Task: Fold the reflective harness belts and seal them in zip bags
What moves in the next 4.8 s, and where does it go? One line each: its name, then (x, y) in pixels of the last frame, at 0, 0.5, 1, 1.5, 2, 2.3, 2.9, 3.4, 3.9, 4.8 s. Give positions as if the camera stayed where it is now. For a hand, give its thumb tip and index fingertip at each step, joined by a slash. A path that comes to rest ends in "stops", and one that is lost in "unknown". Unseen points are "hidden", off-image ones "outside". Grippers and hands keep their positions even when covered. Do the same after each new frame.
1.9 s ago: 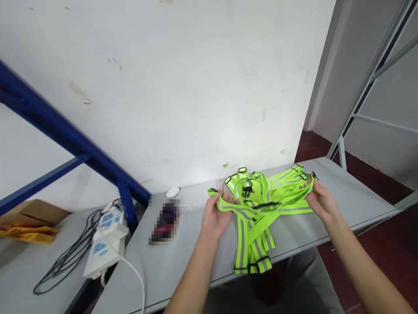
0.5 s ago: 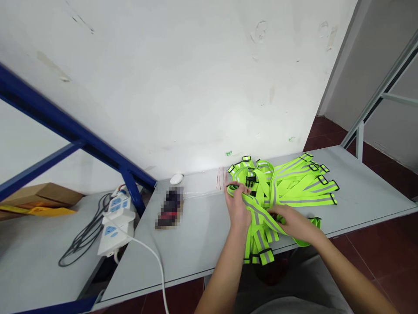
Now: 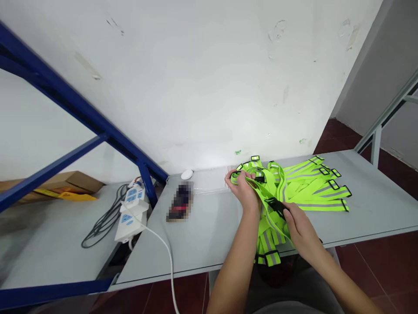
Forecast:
neon green reflective harness belt: (268, 199) (268, 191) (275, 192) (277, 192) (281, 193) (287, 199) (268, 195) (277, 194) (273, 193) (270, 197)
right hand: (284, 214)/(279, 204) (288, 209)/(283, 205) (288, 194)/(276, 194) (300, 200)/(289, 185) (329, 199)/(312, 193) (324, 194)/(313, 198) (264, 185)/(257, 178) (291, 202)/(275, 194) (295, 199)/(279, 195) (277, 213)/(274, 216)

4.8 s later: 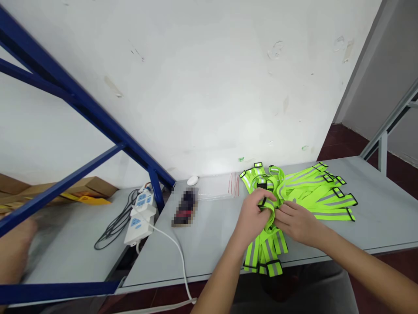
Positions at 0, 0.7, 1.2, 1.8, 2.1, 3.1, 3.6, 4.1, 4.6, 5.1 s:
neon green reflective harness belt: (270, 204) (270, 203) (268, 196) (279, 195) (282, 187) (290, 160) (302, 128) (296, 183) (290, 196) (286, 195)
left hand: (263, 211)/(275, 200) (268, 188)/(266, 187) (268, 205)/(269, 193) (277, 201)/(279, 196) (282, 199)/(279, 179) (263, 179)/(257, 165) (264, 159)/(253, 157) (245, 177)/(252, 177) (242, 185)/(240, 178) (242, 191)/(245, 184)
right hand: (278, 220)/(275, 223) (276, 212)/(272, 218) (271, 202)/(274, 197) (286, 210)/(286, 204) (288, 200)/(289, 202) (304, 158)/(299, 158) (330, 120)/(315, 123) (346, 169)/(337, 168) (316, 191)/(319, 190) (319, 192)/(321, 193)

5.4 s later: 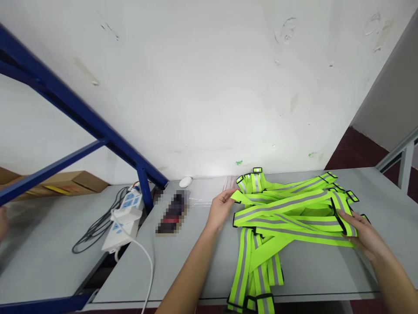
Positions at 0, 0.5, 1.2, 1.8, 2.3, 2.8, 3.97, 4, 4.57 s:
neon green reflective harness belt: (295, 211) (296, 214) (299, 220) (303, 219) (292, 221) (297, 222) (290, 215) (289, 215) (307, 229)
left hand: (238, 195)/(239, 190) (238, 197)/(240, 198) (263, 209)/(264, 191) (297, 222)/(290, 199) (339, 219)/(342, 220) (322, 213)/(325, 214) (321, 224)/(320, 210) (319, 223)/(319, 210) (303, 200)/(307, 207)
right hand: (336, 216)/(337, 212) (343, 212)/(340, 211) (337, 220)/(342, 221) (343, 221)/(344, 225) (325, 230)/(327, 210) (325, 221)/(327, 214) (309, 225)/(308, 213) (311, 224)/(308, 213) (326, 233)/(313, 227)

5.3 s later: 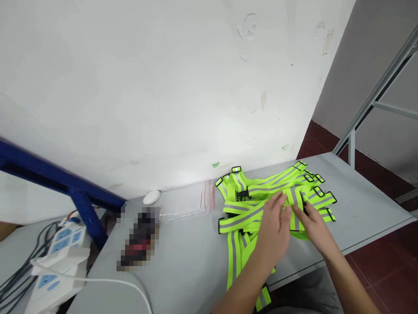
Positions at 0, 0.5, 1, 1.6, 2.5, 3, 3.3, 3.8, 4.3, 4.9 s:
neon green reflective harness belt: (274, 209) (271, 212) (254, 203) (234, 199) (243, 213) (241, 205) (238, 195) (236, 207) (237, 207) (234, 211)
left hand: (288, 208)/(288, 195) (273, 199)/(277, 200) (252, 203)/(259, 192) (188, 172)/(178, 155) (214, 188)/(209, 153) (204, 177)/(202, 148) (215, 178)/(221, 154) (230, 207)/(241, 182) (218, 189)/(241, 191) (220, 184)/(236, 184)
right hand: (294, 205)/(291, 202) (287, 216)/(281, 203) (262, 184)/(268, 183) (243, 191)/(245, 185) (230, 184)/(230, 181) (237, 176)/(226, 207) (222, 194)/(226, 196) (238, 204)/(240, 209) (235, 209)/(241, 211) (219, 202)/(237, 203)

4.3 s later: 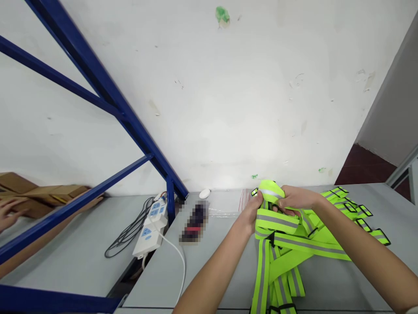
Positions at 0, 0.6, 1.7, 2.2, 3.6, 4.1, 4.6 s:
neon green reflective harness belt: (274, 209) (271, 212) (266, 205) (269, 208) (268, 205) (274, 212) (266, 214)
left hand: (262, 191)/(277, 198) (262, 188)/(273, 192) (254, 185)/(270, 186) (259, 186)/(269, 190) (256, 180)/(254, 178) (258, 195)/(273, 201) (256, 188)/(262, 189)
right hand: (274, 209)/(277, 214) (261, 201)/(274, 206) (264, 203)/(265, 193) (264, 194)/(276, 197) (280, 224)/(272, 219) (278, 213)/(273, 214) (274, 204)/(265, 190)

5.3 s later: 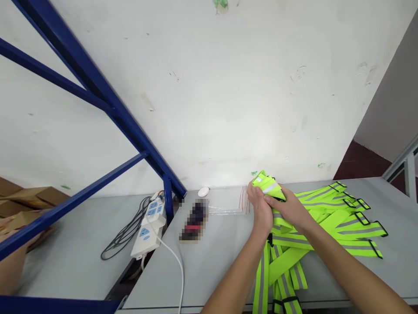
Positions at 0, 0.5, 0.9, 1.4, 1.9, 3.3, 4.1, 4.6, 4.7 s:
neon green reflective harness belt: (269, 194) (279, 195) (281, 190) (264, 187) (262, 188) (254, 192) (248, 196) (255, 199) (257, 200)
left hand: (261, 183)/(262, 177) (276, 208)/(278, 208) (266, 192)/(263, 189) (264, 184)/(268, 182) (251, 175)/(260, 174) unknown
right hand: (265, 196)/(263, 186) (280, 190)/(273, 179) (284, 186)/(279, 177) (276, 196)/(267, 181) (278, 212)/(284, 173) (262, 194)/(263, 199) (257, 200)/(261, 181) (258, 210)/(265, 196) (258, 208)/(267, 196)

